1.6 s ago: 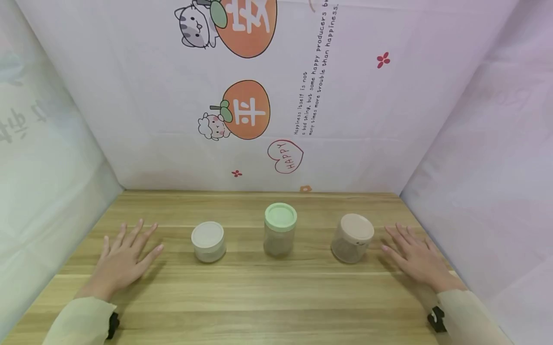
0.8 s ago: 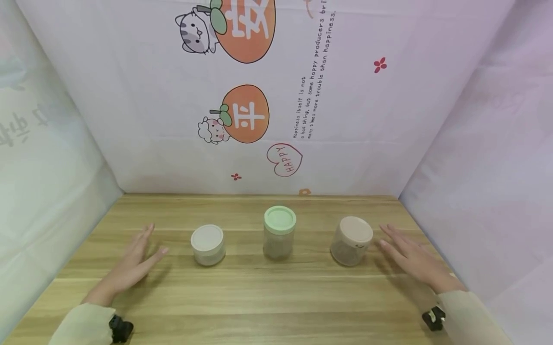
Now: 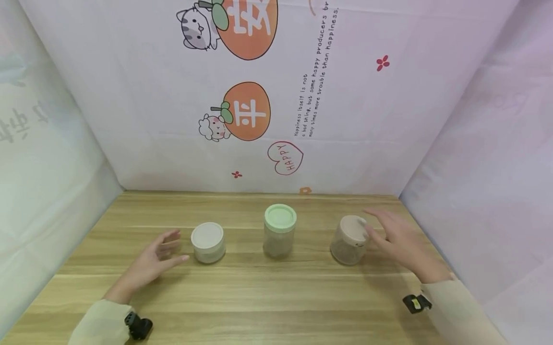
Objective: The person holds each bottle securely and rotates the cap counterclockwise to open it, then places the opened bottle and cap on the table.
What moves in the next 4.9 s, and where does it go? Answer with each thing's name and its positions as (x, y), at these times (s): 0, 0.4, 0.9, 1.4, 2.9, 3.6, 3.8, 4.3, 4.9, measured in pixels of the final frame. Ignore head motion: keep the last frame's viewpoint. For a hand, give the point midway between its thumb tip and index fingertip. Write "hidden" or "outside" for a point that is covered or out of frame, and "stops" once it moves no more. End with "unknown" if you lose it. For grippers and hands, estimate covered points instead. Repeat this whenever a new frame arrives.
left hand: (187, 242) (199, 243) (209, 243) stops
right hand: (370, 219) (344, 213) (305, 214) (262, 218) (207, 235) stops

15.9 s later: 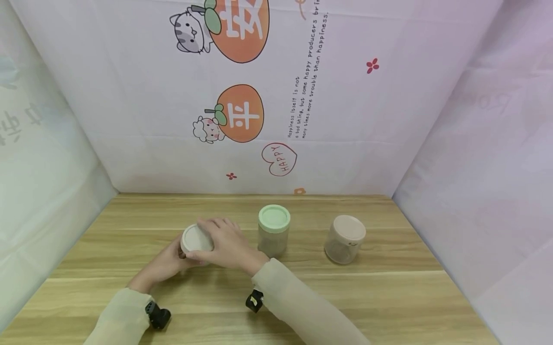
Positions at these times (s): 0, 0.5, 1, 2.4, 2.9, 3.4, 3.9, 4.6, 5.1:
white round jar lid: (198, 239) (199, 244) (202, 250) (206, 286) (200, 292) (197, 290) stops
right hand: (197, 237) (199, 240) (201, 246) (211, 284) (208, 289) (205, 288) (203, 290) (205, 292) (212, 283)

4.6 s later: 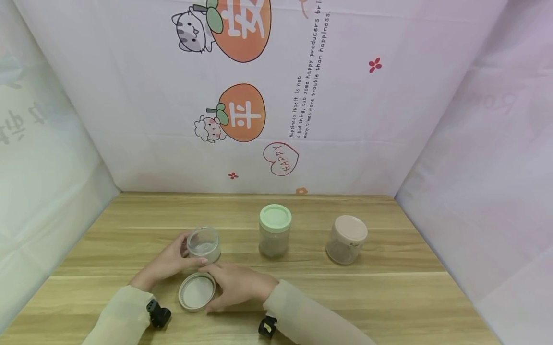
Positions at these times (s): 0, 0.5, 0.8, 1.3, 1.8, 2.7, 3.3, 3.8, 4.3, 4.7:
left hand: (206, 245) (207, 244) (207, 239) (216, 232) (232, 225) (271, 226) (276, 227) stops
right hand: (206, 291) (213, 282) (221, 272) (231, 256) (248, 238) (280, 217) stops

